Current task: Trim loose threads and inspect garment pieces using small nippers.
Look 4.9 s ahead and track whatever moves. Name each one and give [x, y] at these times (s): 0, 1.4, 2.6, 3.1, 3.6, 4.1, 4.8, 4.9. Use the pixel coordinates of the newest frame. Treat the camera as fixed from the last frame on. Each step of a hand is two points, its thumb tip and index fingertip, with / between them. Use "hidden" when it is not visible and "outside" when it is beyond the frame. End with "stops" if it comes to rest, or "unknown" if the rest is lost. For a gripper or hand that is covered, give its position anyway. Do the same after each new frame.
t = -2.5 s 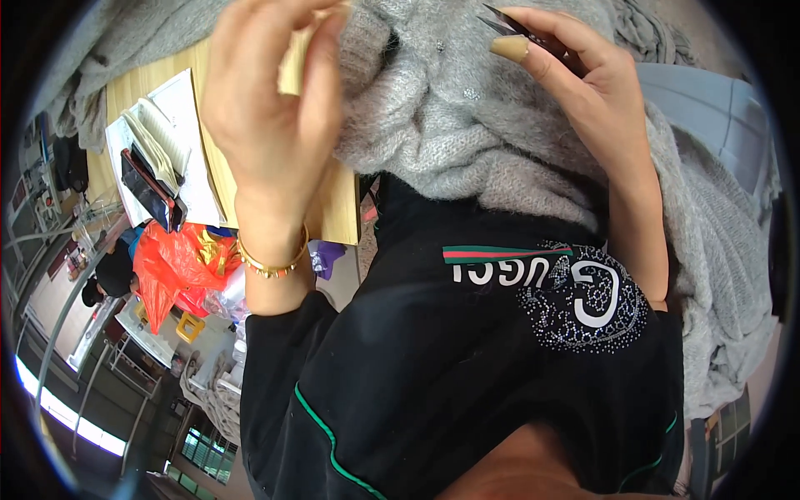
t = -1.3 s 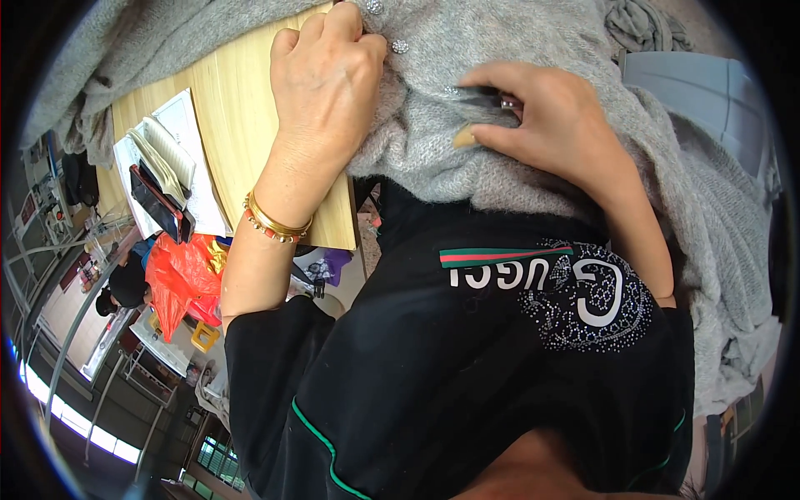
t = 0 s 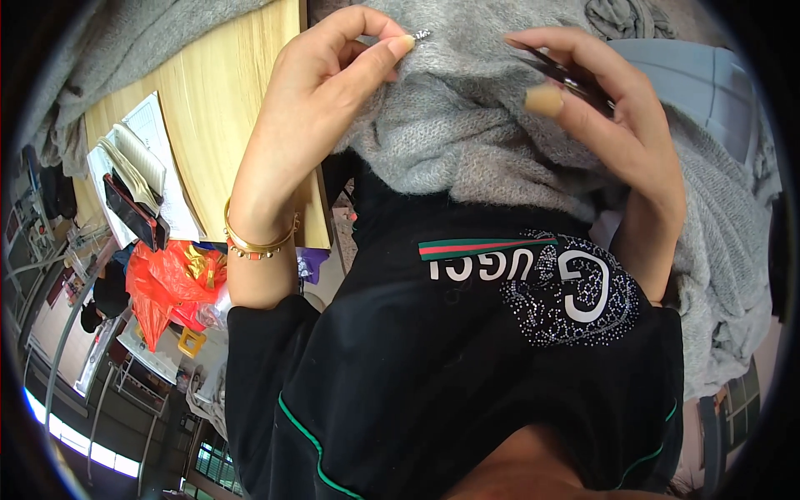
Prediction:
small dark thread nippers: [565, 77] [585, 51] [563, 165] [565, 164] [568, 159] [564, 163] [577, 148] [580, 151]
grey knit cardigan with sparkly buttons: [462, 100] [495, 98] [505, 124] [505, 128] [503, 127] [517, 134] [531, 141] [531, 143]
left hand: [401, 46]/[405, 47] [395, 28]/[388, 18] [431, 99]/[436, 84] [443, 109]/[427, 104] [435, 127]/[422, 124] [490, 130]/[489, 115] [530, 134]/[521, 129] [513, 123]/[508, 123]
right hand: [550, 98]/[525, 47] [561, 56]/[558, 24] [561, 181]/[562, 174] [564, 180]/[561, 174] [560, 176]/[557, 168] [559, 178]/[560, 172] [560, 171]/[546, 123] [557, 173]/[547, 121]

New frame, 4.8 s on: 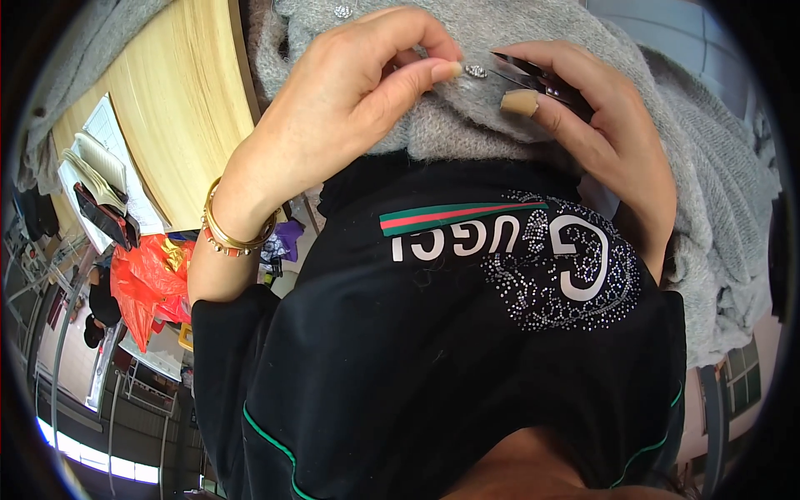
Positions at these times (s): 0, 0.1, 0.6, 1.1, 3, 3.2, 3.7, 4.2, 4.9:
small dark thread nippers: [545, 82] [548, 84] [536, 89] [527, 78] [775, 245] [746, 198] [748, 194] [762, 234] [693, 44]
grey knit cardigan with sparkly buttons: [719, 181] [719, 181] [719, 181] [719, 181] [719, 181] [719, 181] [719, 181] [724, 112] outside
left hand: [475, 64]/[467, 62] [457, 56]/[454, 60] [458, 94]/[484, 84] [446, 51]/[448, 50] unknown
right hand: [527, 111]/[503, 58] [523, 112]/[503, 52] [533, 111]/[508, 62] [537, 97]/[511, 64] unknown

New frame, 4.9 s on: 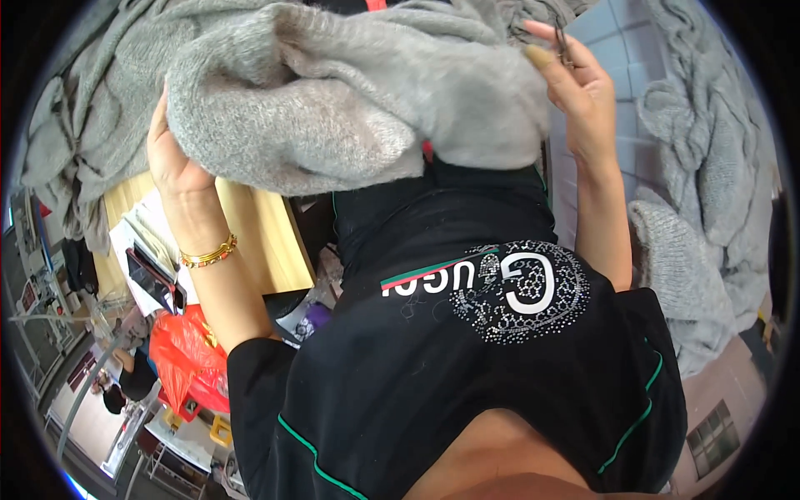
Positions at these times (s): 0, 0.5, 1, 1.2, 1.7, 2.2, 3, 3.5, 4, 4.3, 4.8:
small dark thread nippers: [564, 47] [511, 112] [447, 168] [465, 168] [551, 11] [452, 14] [335, 26] [433, 31] [520, 53] [494, 50] [430, 73]
grey knit cardigan with sparkly buttons: [356, 100] [346, 108] [412, 106] [421, 104] [417, 44] [326, 89] [315, 123] [327, 95] [342, 90] [344, 96] [344, 103]
left hand: [158, 102]/[185, 73] [210, 76]/[198, 63] [478, 65]/[454, 55] [477, 72]/[471, 58] [287, 30]/outside [220, 164]/[234, 118] [207, 191]/[206, 156] [225, 136]/[201, 110] [218, 121]/[206, 93] [224, 121]/[212, 98] [303, 120]/[309, 99]
right hand: [533, 58]/[525, 25] [493, 119]/[488, 105] [429, 198]/[430, 181] [459, 195]/[453, 172] [521, 30]/outside [423, 25]/outside [325, 35]/[328, 31] outside [513, 45]/[489, 33] [465, 60]/[448, 40] [413, 88]/[382, 67]

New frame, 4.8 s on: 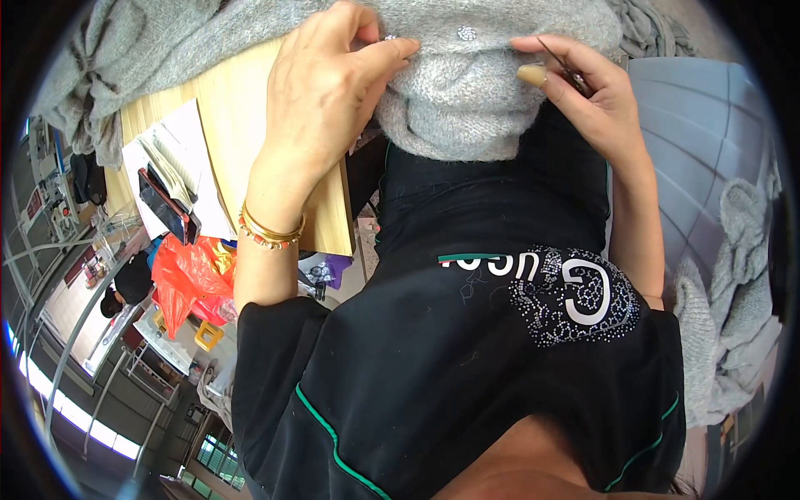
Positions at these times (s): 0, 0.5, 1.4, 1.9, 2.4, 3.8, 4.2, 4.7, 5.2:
small dark thread nippers: [570, 72] [544, 59] [424, 50] [413, 47] [436, 49] [614, 86] [599, 123] [607, 137] [614, 138]
grey knit cardigan with sparkly buttons: [456, 60] [443, 53] [418, 61] [435, 66] [449, 66] [475, 63] [495, 48] [501, 54] [505, 63]
left hand: [401, 64]/[418, 43] [380, 53]/[376, 44] [344, 42]/[356, 35] [343, 45]/[359, 40] [343, 47]/[359, 44] [444, 75]/[446, 68] [500, 88]/[489, 77] [545, 100]/[530, 74] [533, 94]/[525, 86]
right hand: [542, 78]/[518, 39] [519, 68]/[494, 28] [418, 65]/[409, 25] [423, 57]/[409, 28] [451, 60]/[435, 31] [584, 86]/[589, 74] [589, 113]/[594, 104] [591, 121]/[602, 115] [595, 128]/[604, 116]

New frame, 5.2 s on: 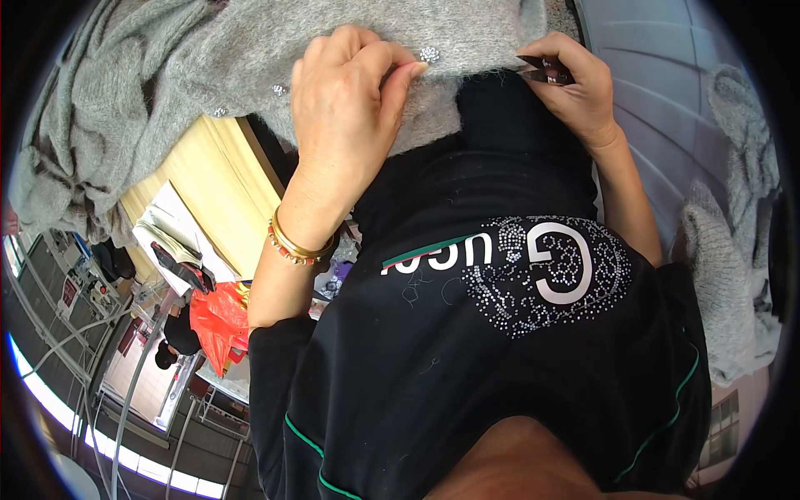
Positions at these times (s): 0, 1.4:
small dark thread nippers: [548, 70] [445, 41]
grey knit cardigan with sparkly buttons: [381, 50] [344, 45]
left hand: [415, 68]/[403, 65] [373, 40]/[383, 35]
right hand: [523, 68]/[523, 50] [443, 43]/[433, 15]

